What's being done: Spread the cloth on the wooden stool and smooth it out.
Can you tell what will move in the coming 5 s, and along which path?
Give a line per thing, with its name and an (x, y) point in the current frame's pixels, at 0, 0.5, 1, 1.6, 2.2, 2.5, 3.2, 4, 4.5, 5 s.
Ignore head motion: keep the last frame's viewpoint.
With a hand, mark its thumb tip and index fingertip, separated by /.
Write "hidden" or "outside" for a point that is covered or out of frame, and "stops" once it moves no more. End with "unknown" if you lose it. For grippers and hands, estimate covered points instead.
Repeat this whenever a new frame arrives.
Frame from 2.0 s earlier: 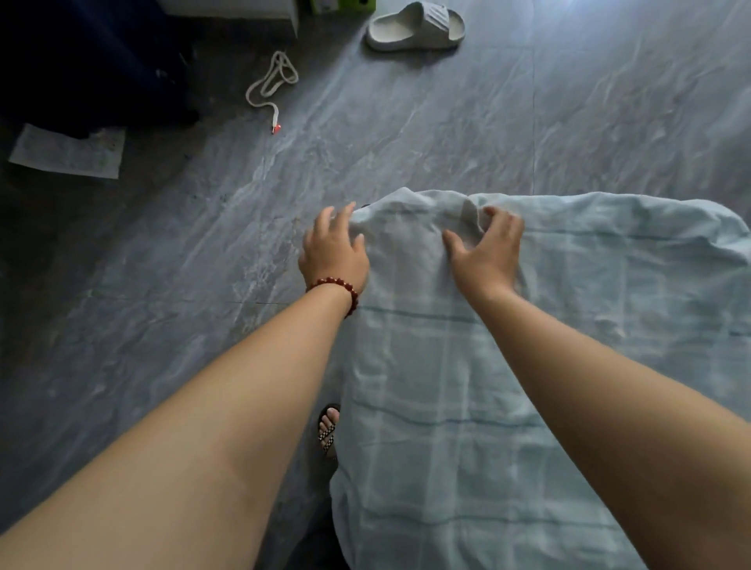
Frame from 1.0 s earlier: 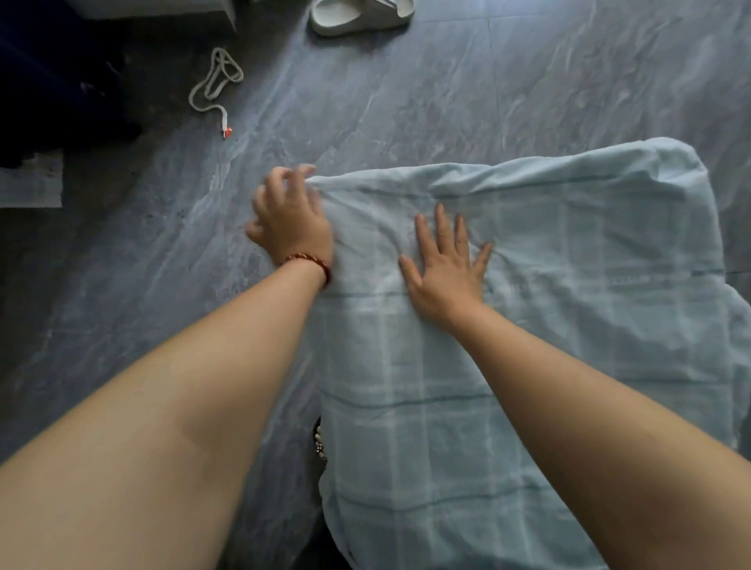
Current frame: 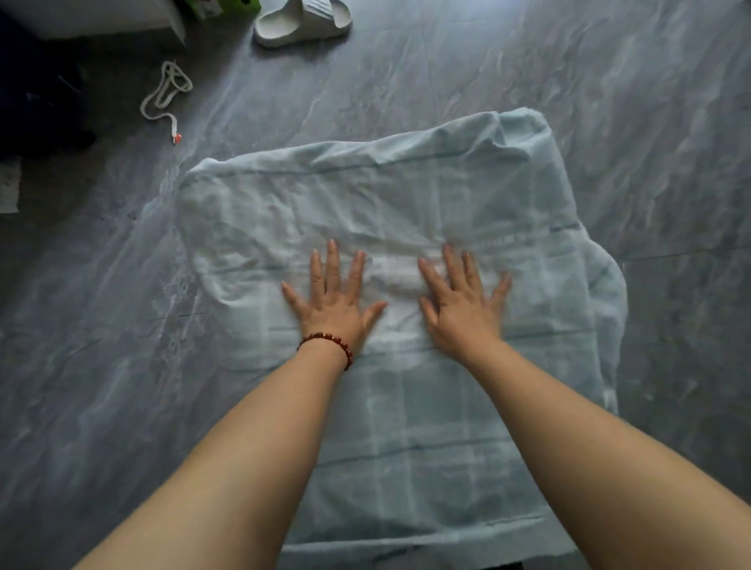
light blue plaid cloth: (405, 329) (420, 338) (440, 369) (466, 416) (474, 437) (464, 429) (487, 417) (463, 349) (465, 328) (482, 322)
left hand: (386, 296)/(358, 246) (546, 359)/(500, 313) (579, 468)/(557, 416) (505, 535)/(503, 516) outside outside (615, 434)/(590, 425) (558, 153)/(540, 142) (526, 135)/(516, 141) (520, 99)/(503, 115)
right hand: (424, 296)/(422, 254) (565, 335)/(542, 304) (593, 424)/(603, 406) (626, 473)/(645, 501) (621, 511)/(623, 518) (634, 524)/(625, 513) (645, 412)/(649, 422) (569, 187)/(567, 180) (553, 164)/(557, 165) (578, 129)/(579, 135)

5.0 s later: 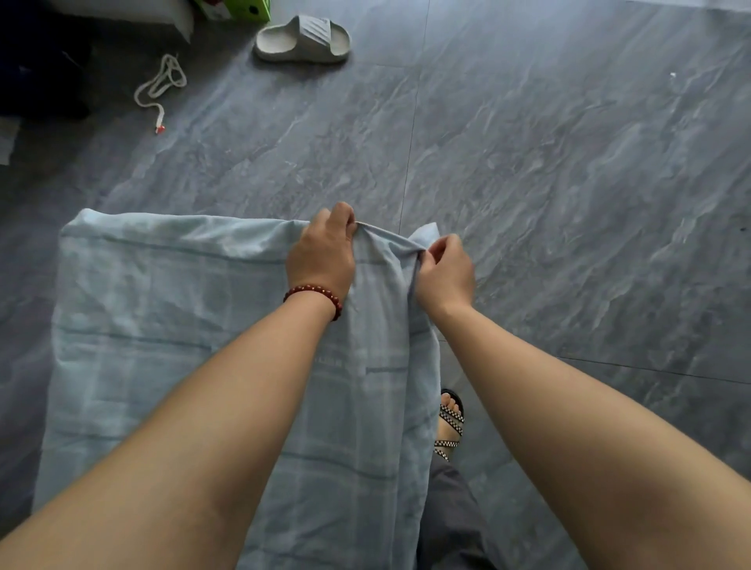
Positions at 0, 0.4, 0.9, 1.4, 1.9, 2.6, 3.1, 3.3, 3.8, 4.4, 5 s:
light blue plaid cloth: (241, 423) (231, 408) (236, 402) (232, 400) (241, 403) (247, 395) (232, 396) (233, 400) (213, 426) (181, 470) (158, 480)
left hand: (347, 215)/(342, 222) (362, 232)/(346, 194) (352, 237)/(344, 229) (296, 269)/(262, 274) (276, 257)/(265, 258) (222, 280)/(211, 247) (200, 285)/(193, 246) (195, 312)/(190, 272) (160, 502)/(165, 459) (75, 559)/(35, 524) outside
right hand: (429, 248)/(430, 254) (391, 236)/(402, 225) (404, 248)/(392, 263) (389, 246)/(398, 254) (407, 236)/(413, 240) (248, 295)/(276, 249) (233, 304)/(250, 265) (219, 361)/(242, 316) (234, 520)/(238, 474) outside/(173, 555) outside

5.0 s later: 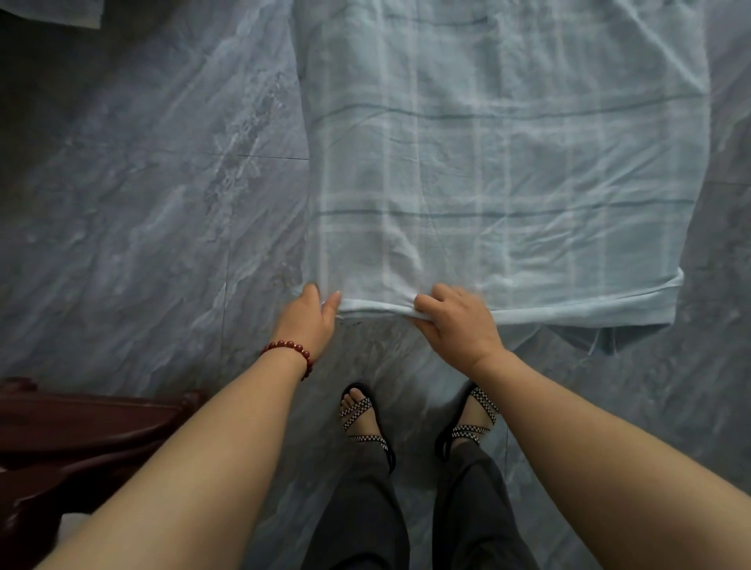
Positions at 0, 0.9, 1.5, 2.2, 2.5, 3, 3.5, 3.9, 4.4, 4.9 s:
light blue plaid cloth: (507, 106) (514, 108) (510, 118) (515, 118) (515, 118) (525, 127) (505, 130) (505, 137) (502, 132) (511, 111)
left hand: (336, 289)/(320, 305) (355, 303)/(346, 331) (337, 304)/(306, 305) (580, 294)/(592, 245) (645, 314)/(635, 300) (666, 292)/(641, 286) (551, 326)/(563, 235) (538, 219)/(545, 169) (495, 49)/(490, 17) outside
right hand: (412, 312)/(426, 317) (417, 315)/(431, 307) (446, 310)/(457, 307) (615, 286)/(607, 273) (646, 331)/(644, 316) (673, 292)/(665, 280) (619, 277)/(642, 237) (561, 201)/(551, 166) (497, 49)/(496, 19) outside

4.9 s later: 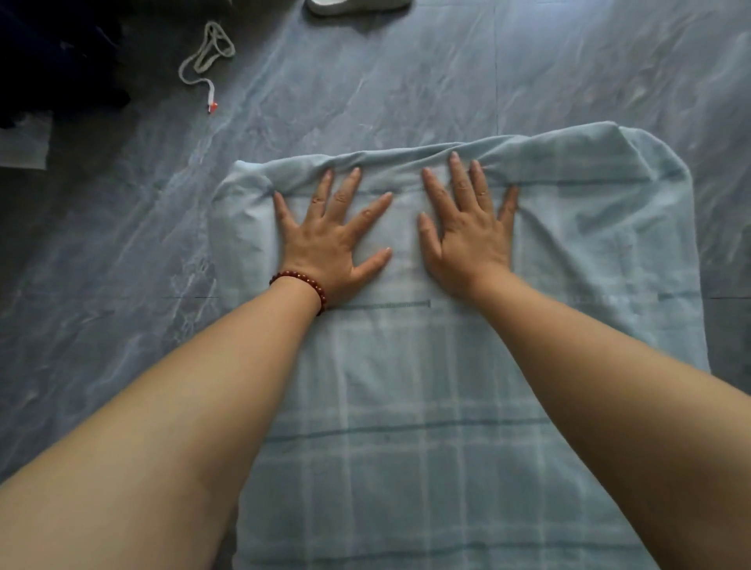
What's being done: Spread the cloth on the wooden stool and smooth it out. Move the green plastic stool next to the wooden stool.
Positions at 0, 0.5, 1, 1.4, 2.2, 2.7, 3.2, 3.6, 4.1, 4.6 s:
light blue plaid cloth: (469, 376) (457, 379) (455, 374) (459, 386) (460, 431) stops
left hand: (390, 247)/(386, 189) (494, 238)/(493, 181) (576, 234)/(570, 174) (543, 268)/(550, 218) outside/(466, 528) unknown
right hand: (421, 215)/(426, 168) (497, 218)/(504, 170) (583, 202)/(606, 154) (560, 272)/(563, 221) outside unknown

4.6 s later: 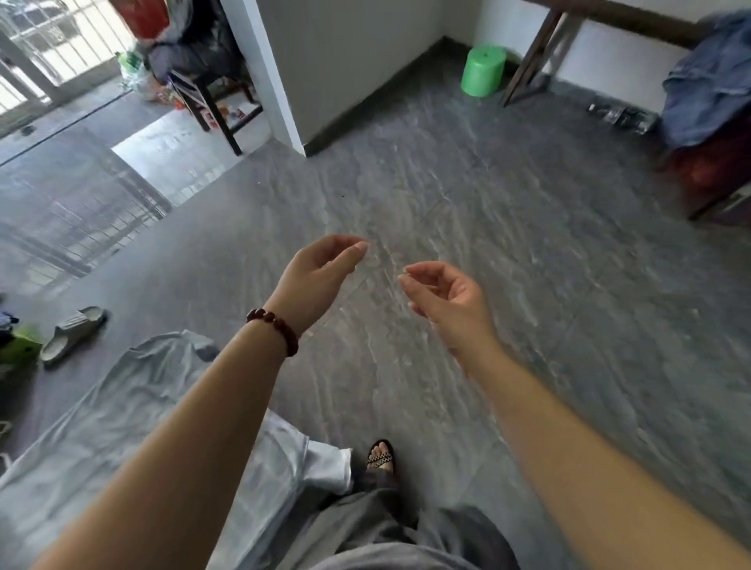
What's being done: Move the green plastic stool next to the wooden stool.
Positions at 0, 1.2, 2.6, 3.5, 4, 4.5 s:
left hand: (363, 240)/(370, 242) (666, 25)/(661, 37) outside outside outside outside
right hand: (399, 277)/(405, 272) (659, 47)/(673, 39) outside outside outside outside

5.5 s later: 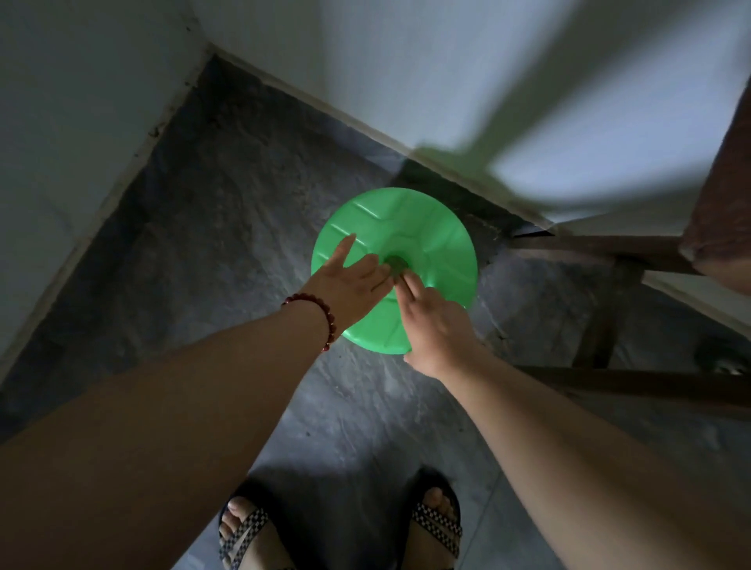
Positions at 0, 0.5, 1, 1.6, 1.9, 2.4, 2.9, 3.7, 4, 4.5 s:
green plastic stool: (394, 269) (333, 212) hidden hidden hidden hidden hidden hidden hidden hidden
left hand: (353, 292)/(389, 278) (198, 323)/(315, 182) unknown
right hand: (409, 357)/(397, 275) (386, 375)/(326, 210) unknown

